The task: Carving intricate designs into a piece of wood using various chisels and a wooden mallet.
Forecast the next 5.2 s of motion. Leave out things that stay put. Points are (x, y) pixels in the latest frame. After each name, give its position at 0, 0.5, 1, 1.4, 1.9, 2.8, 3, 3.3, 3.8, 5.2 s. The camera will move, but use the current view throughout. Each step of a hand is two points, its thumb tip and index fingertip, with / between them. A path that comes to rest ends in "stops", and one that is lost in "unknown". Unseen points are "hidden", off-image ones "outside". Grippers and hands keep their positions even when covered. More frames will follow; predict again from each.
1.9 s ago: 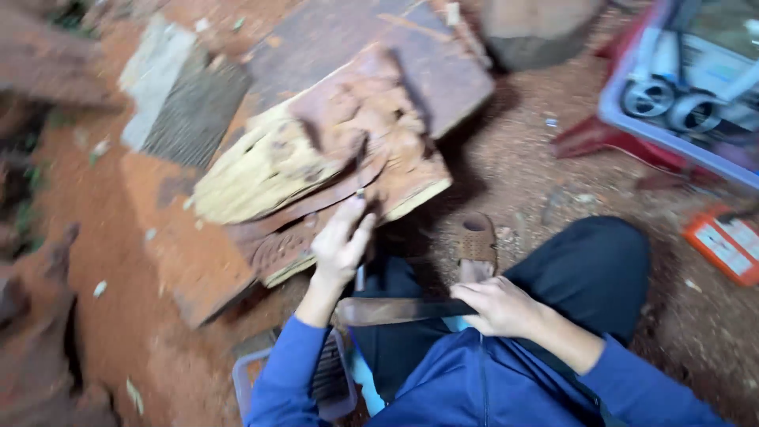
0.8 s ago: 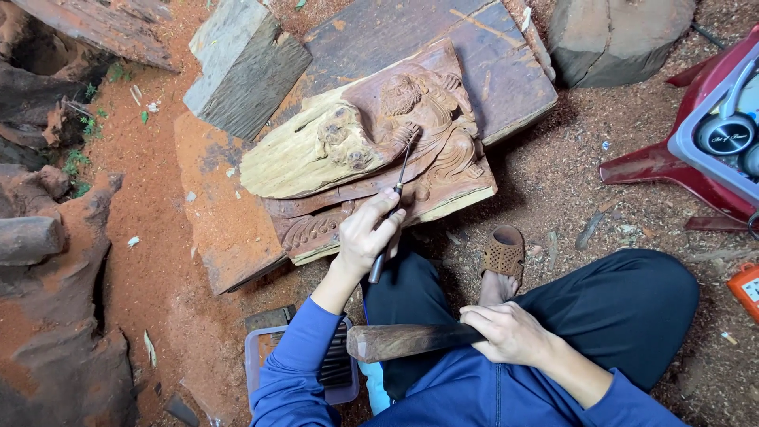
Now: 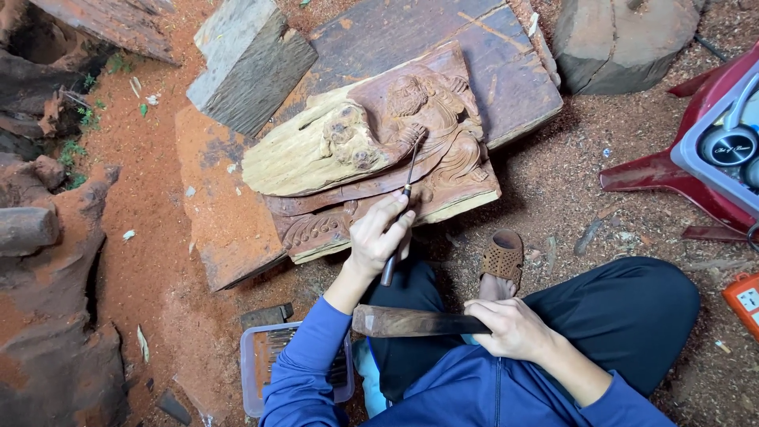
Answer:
dark-handled carving chisel: (403, 206) (410, 203) (416, 200) (415, 197) (410, 201) (416, 200) (418, 199) (422, 195) (425, 197) (489, 242)
club-shaped wooden mallet: (429, 324) (436, 322) (447, 316) (451, 298) (455, 318) (451, 324) (458, 298) (471, 290) (516, 292) (600, 236)
left hand: (410, 227)/(411, 213) (418, 214)/(419, 207) (424, 209)/(426, 207) (425, 211)/(422, 196) (418, 211)/(419, 204) (423, 205)/(423, 201) (426, 202)/(425, 199) (434, 195)/(431, 193) (469, 213)/(447, 229) (539, 261)/(528, 250)
right hand: (471, 328)/(472, 316) (480, 316)/(478, 305) (495, 312)/(486, 296) (499, 307)/(495, 296) (500, 323)/(493, 310) (494, 321)/(488, 310) (501, 318)/(488, 295) (506, 310)/(499, 294) (534, 312)/(542, 299) (546, 270)/(546, 278)

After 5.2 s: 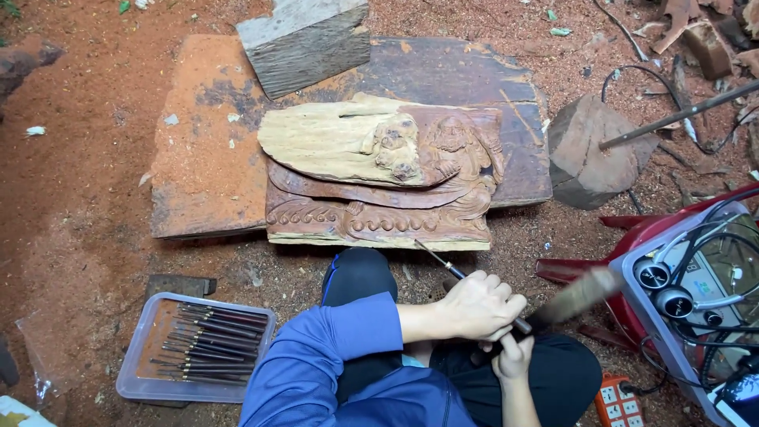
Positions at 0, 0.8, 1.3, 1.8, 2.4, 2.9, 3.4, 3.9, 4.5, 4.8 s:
dark-handled carving chisel: (474, 288) (470, 279) (508, 216) (498, 202) (509, 210) (506, 208) (501, 212) (498, 211) (487, 210) (482, 219)
club-shaped wooden mallet: (548, 313) (524, 302) (578, 309) (595, 283) (605, 267) (597, 260) (579, 261) (571, 266) (568, 266) (565, 279)
left hand: (512, 318)/(507, 306) (508, 320)/(507, 300) (567, 241)/(564, 214) (556, 220)/(544, 203) (560, 229)/(554, 210) (558, 227)/(550, 209) (552, 229)/(543, 213) (547, 230)/(540, 214) (534, 229)/(530, 210) (535, 233)/(527, 216)
right hand: (496, 328)/(494, 335) (495, 325)/(492, 328) (523, 326)/(533, 309) (543, 300)/(552, 291) (563, 284)/(572, 276) (553, 280)/(563, 277) (537, 279)/(545, 278) (528, 285)/(538, 284) (520, 287)/(527, 281) (519, 297)/(526, 294)

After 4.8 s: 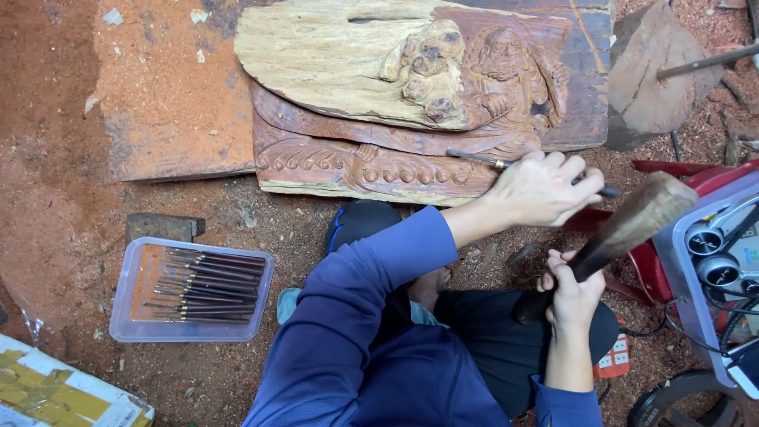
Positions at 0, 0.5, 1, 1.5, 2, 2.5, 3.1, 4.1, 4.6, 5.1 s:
dark-handled carving chisel: (531, 173) (528, 156) (524, 215) (501, 232) (429, 227) (411, 165) (427, 166) (420, 179) (423, 180) (435, 193)
club-shaped wooden mallet: (610, 242) (609, 229) (535, 275) (482, 291) (484, 271) (478, 272) (526, 274) (358, 314) (362, 322) (366, 327)
left hand: (602, 197)/(591, 172) (598, 186)/(590, 159) (587, 249)/(578, 224) (549, 280)/(541, 249) (472, 232)/(469, 222) (375, 181)/(369, 166) (396, 191)/(397, 191) (412, 202)/(409, 202) (407, 205)/(407, 203) (426, 221)/(428, 221)
right hand: (551, 257)/(560, 255) (554, 249)/(566, 249) (513, 271)/(515, 265) (470, 279)/(468, 272) (464, 275)/(463, 273) (461, 272)/(459, 268) (494, 300)/(502, 281) (375, 346)/(387, 307) (384, 355)/(390, 319) (400, 347)/(404, 311)

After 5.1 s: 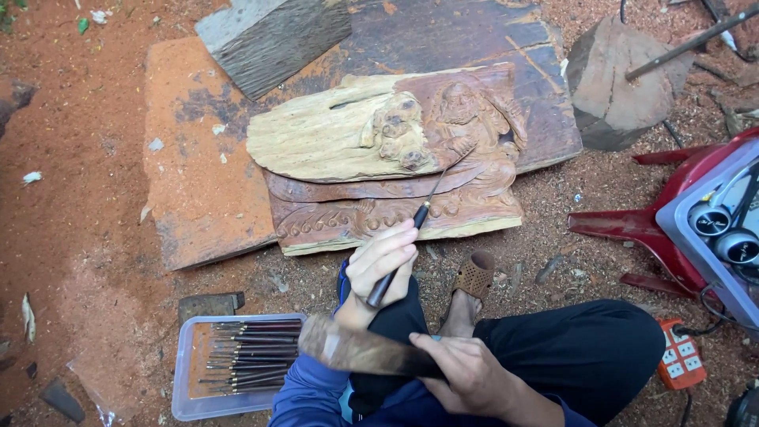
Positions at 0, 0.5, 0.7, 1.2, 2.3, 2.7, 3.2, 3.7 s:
dark-handled carving chisel: (415, 225) (415, 221) (414, 218) (416, 218) (423, 219) (385, 211) (380, 159) (390, 151)
club-shaped wooden mallet: (385, 356) (378, 349) (372, 361) (396, 332) (401, 331) (494, 302) (695, 239) (504, 128)
left hand: (413, 250)/(413, 249) (412, 248)/(411, 247) (410, 244)/(409, 243) (412, 241)/(410, 239) (423, 244)/(422, 242) (384, 220)/(377, 215) (383, 159)/(376, 152) (402, 129)/(401, 106)
right hand: (420, 371)/(416, 336) (417, 372)/(413, 330) (410, 376)/(412, 332) (422, 372)/(422, 325) (431, 373)/(433, 321) (498, 360)/(510, 308) (626, 290)/(635, 247) (565, 187)/(568, 121)

